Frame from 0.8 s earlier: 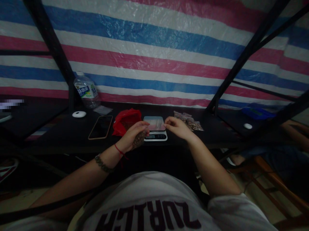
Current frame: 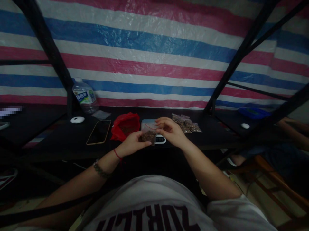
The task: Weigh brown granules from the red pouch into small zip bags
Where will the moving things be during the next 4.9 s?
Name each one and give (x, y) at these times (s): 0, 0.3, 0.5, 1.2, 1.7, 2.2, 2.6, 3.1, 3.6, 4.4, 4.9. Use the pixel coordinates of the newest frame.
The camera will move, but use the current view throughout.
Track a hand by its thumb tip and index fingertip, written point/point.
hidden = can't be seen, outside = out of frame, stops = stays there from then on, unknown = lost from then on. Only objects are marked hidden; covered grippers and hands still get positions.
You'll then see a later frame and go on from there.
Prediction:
small clear zip bag of brown granules: (149, 135) (149, 133) (153, 134) (148, 137) (150, 135) (149, 138) (149, 141) (149, 138) (149, 137) (174, 128) (175, 127)
left hand: (152, 144)/(153, 136) (152, 142)/(151, 133) (149, 134)/(148, 128) (146, 130)/(144, 130) (145, 129)/(143, 130) (147, 133)/(145, 133) (148, 135)/(148, 134) (147, 133)/(146, 134) (146, 131)/(145, 130) (144, 130)/(142, 126) (143, 130)/(143, 128)
right hand: (156, 132)/(156, 128) (156, 128)/(155, 128) (155, 129)/(155, 128) (154, 130)/(155, 130) (154, 129)/(155, 130) (152, 132)/(152, 132) (149, 135)/(150, 136) (152, 133)/(154, 135) (152, 134)/(153, 131) (172, 127)/(171, 121) (181, 124)/(185, 119)

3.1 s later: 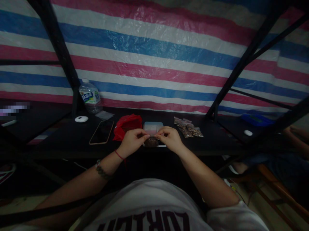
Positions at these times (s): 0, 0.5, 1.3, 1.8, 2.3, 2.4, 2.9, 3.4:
small clear zip bag of brown granules: (152, 141) (151, 140) (176, 132) stops
left hand: (150, 136)/(149, 137) (149, 133)/(148, 132) (146, 132)/(145, 128) (146, 132)/(145, 130) (139, 127)/(139, 126) (137, 125)/(137, 124) (130, 123)/(130, 122) (127, 122)/(127, 121)
right hand: (155, 135)/(156, 137) (155, 137)/(156, 133) (174, 130)/(173, 125) (183, 128)/(187, 123) (165, 120)/(165, 120) (161, 119)/(163, 120) (163, 115)/(162, 116) (135, 120)/(131, 121)

